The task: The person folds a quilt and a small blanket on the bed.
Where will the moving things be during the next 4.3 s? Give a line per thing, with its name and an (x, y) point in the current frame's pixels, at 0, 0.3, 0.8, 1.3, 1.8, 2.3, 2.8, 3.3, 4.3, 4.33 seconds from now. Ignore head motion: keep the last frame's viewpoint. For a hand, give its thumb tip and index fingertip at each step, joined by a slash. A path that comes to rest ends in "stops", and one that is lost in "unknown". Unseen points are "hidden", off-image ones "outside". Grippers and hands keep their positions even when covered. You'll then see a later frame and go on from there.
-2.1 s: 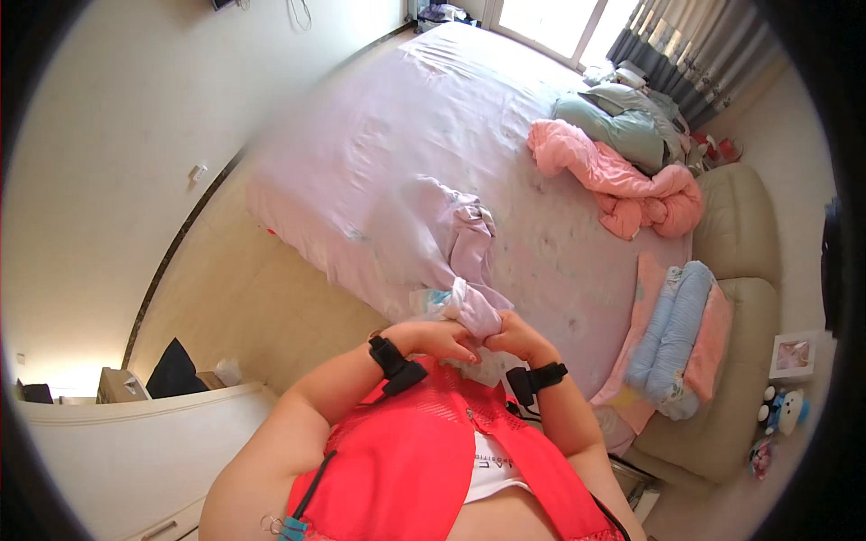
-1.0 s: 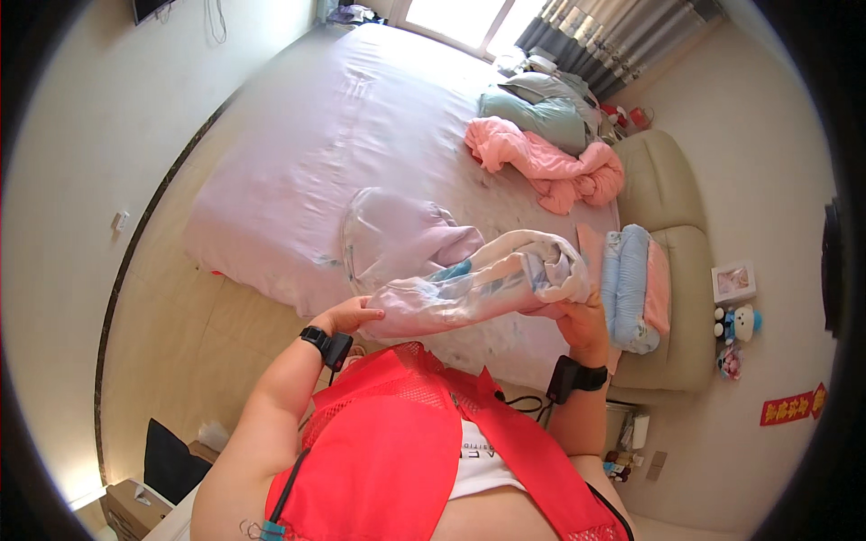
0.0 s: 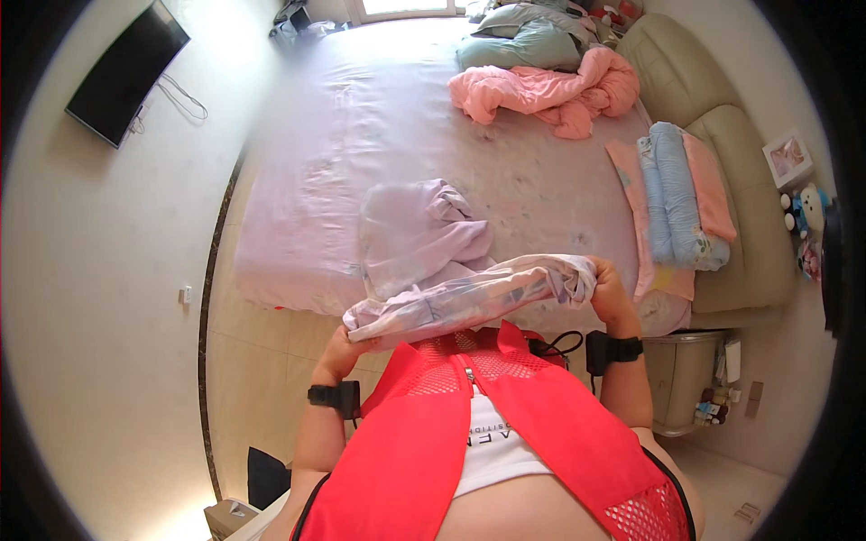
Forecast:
light lilac thin blanket: (433, 264) (444, 273) (441, 261) (421, 254) (407, 254) (412, 250) (423, 237) outside (378, 164) (374, 164)
left hand: (378, 340)/(377, 316) (392, 364)/(399, 347) (406, 366)/(414, 349) (376, 329)/(381, 309) (354, 350)/(365, 327) (367, 330)/(371, 314) (360, 286)/(361, 276) unknown
right hand: (570, 282)/(566, 268) (564, 304)/(562, 283) (562, 311)/(558, 294) (538, 303)/(532, 291) (494, 311)/(496, 292) (494, 307)/(495, 304) (499, 274)/(498, 273) unknown

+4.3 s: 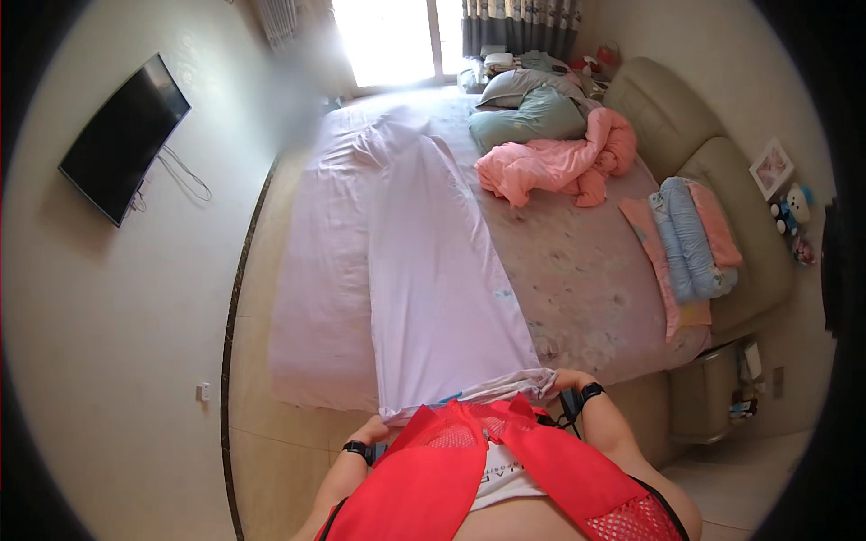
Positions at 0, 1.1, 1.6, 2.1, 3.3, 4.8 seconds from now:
light lilac thin blanket: (433, 264) (390, 114) (420, 241) (414, 210) (392, 214) (398, 259)
left hand: (407, 427)/(407, 417) (290, 196)/(295, 192) (371, 364)/(368, 363) (335, 283)/(332, 280) (285, 260)/(284, 254) (337, 350)/(340, 347)
right hand: (541, 388)/(535, 385) (532, 208)/(532, 190) (504, 346)/(504, 341) (503, 242)/(504, 238) (498, 227)/(497, 212) (501, 331)/(498, 325)

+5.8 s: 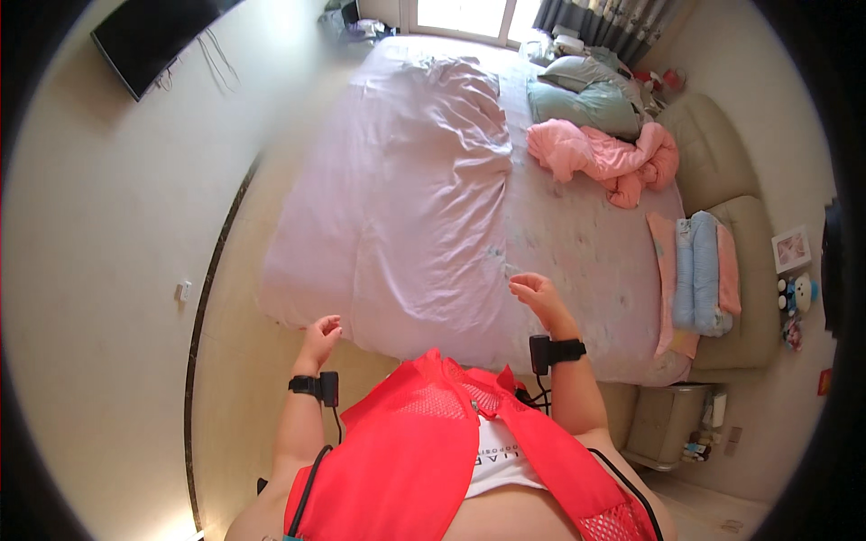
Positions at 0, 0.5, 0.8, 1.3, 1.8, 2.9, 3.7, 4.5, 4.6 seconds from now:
left hand: (339, 330)/(340, 319) (320, 333)/(319, 319) (309, 376)/(305, 364) (296, 406)/(292, 393) (229, 413)/(226, 403) (141, 362)/(142, 359) (138, 231)/(141, 227) (183, 144)/(188, 142) (184, 140)/(189, 139)
right hand: (514, 288)/(511, 283) (479, 296)/(475, 287) (461, 305)/(456, 296) (425, 327)/(419, 320) (311, 324)/(312, 317) (156, 260)/(160, 259) (183, 182)/(189, 182) (242, 104)/(246, 108) (245, 99)/(249, 103)

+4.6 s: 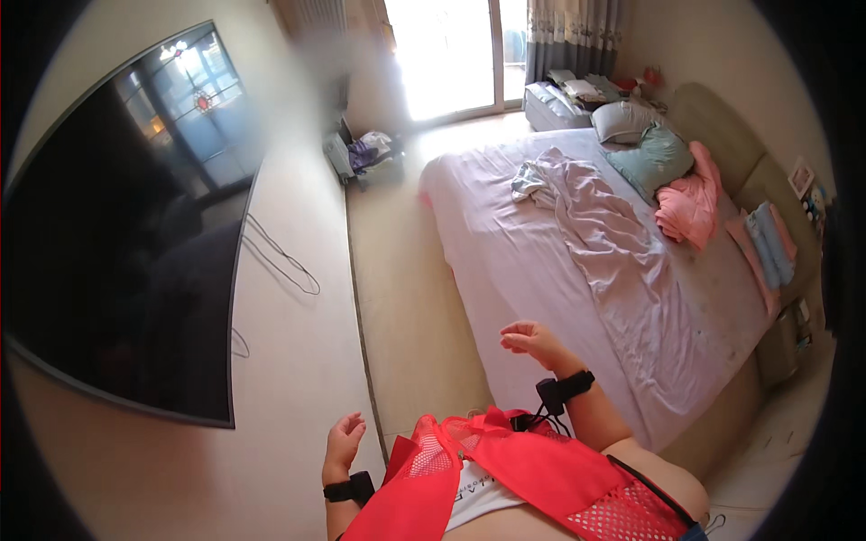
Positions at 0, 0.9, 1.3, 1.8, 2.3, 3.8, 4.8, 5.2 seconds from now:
left hand: (363, 424)/(360, 414) (333, 231)/(335, 228) (325, 207)/(325, 209) (332, 169)/(333, 172) (336, 125)/(338, 126) (417, 70)/(420, 72) (474, 62)/(477, 65) (511, 72)/(515, 76)
right hand: (508, 337)/(502, 336) (464, 210)/(462, 214) (437, 148)/(436, 153) (428, 121)/(428, 126) (417, 105)/(417, 108) (467, 75)/(467, 79) (510, 82)/(510, 85) (504, 96)/(504, 99)

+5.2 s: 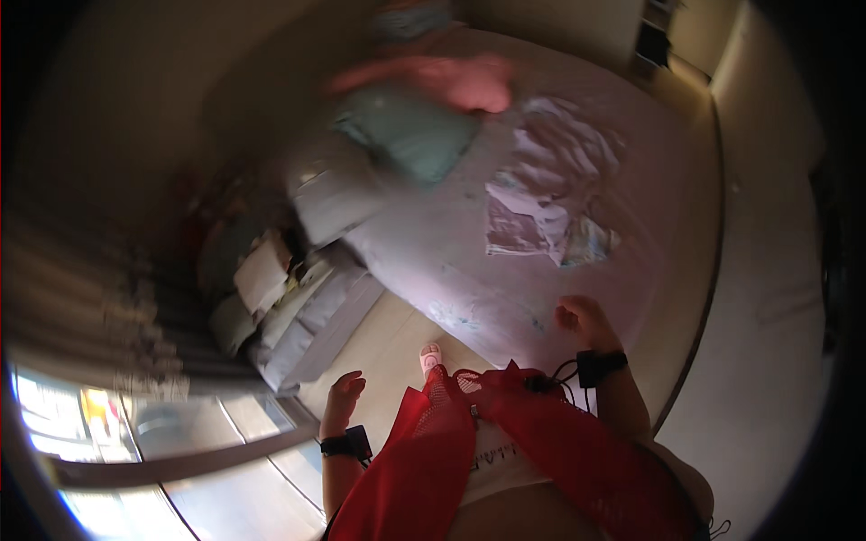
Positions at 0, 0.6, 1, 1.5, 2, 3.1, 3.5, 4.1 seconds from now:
light lilac thin blanket: (555, 176) (555, 176) (555, 176) (559, 198) (551, 184) (525, 183) (535, 190) (532, 186)
left hand: (363, 384)/(361, 375) (386, 262)/(389, 258) (446, 249)/(446, 255) (487, 253)/(487, 258) (519, 249)/(517, 254) (396, 190)/(403, 194) (399, 186)/(406, 191) (395, 215)/(406, 215)
right hand: (569, 300)/(563, 305) (581, 336)/(576, 335) (596, 342)/(592, 342) (573, 423)/(570, 422) (569, 388)/(566, 385) (543, 285)/(539, 276) (606, 306)/(610, 298) (594, 305)/(595, 300)

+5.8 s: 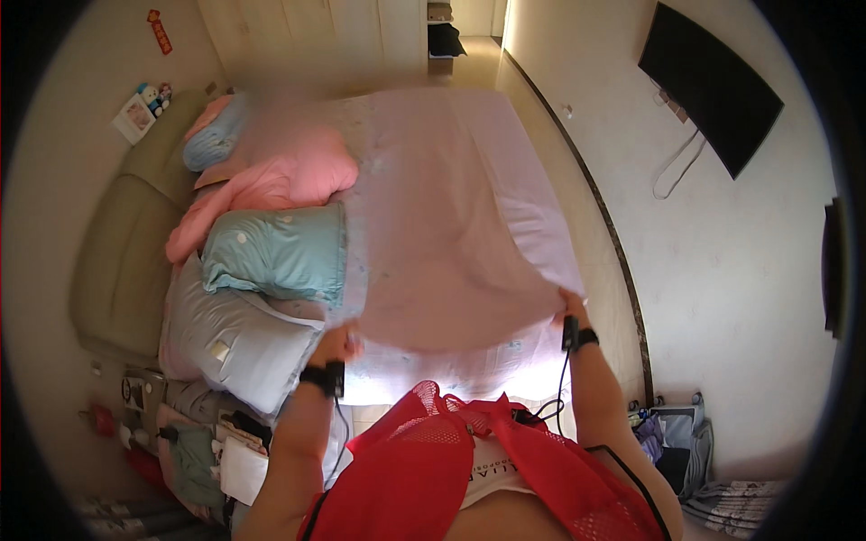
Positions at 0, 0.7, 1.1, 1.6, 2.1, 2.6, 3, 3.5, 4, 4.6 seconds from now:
light lilac thin blanket: (440, 230) (444, 252) (444, 250) (435, 258) (431, 272) (433, 282) (450, 301) (454, 317) (454, 339) (462, 346)
left hand: (363, 334)/(366, 323) (355, 390)/(361, 388) (354, 381)/(359, 382) (337, 381)/(347, 382) (330, 390)/(339, 392) (327, 393)/(334, 392) (330, 425)/(336, 429) (346, 441)/(350, 444) (338, 454)/(344, 453) (340, 470)/(348, 468)
right hand: (569, 290)/(561, 290) (582, 336)/(572, 330) (586, 334)/(571, 331) (592, 337)/(577, 332) (563, 366)/(555, 359) (567, 359)/(562, 351) (574, 384)/(570, 371) (569, 397)/(564, 384) (590, 411)/(585, 392) (594, 412)/(591, 398)

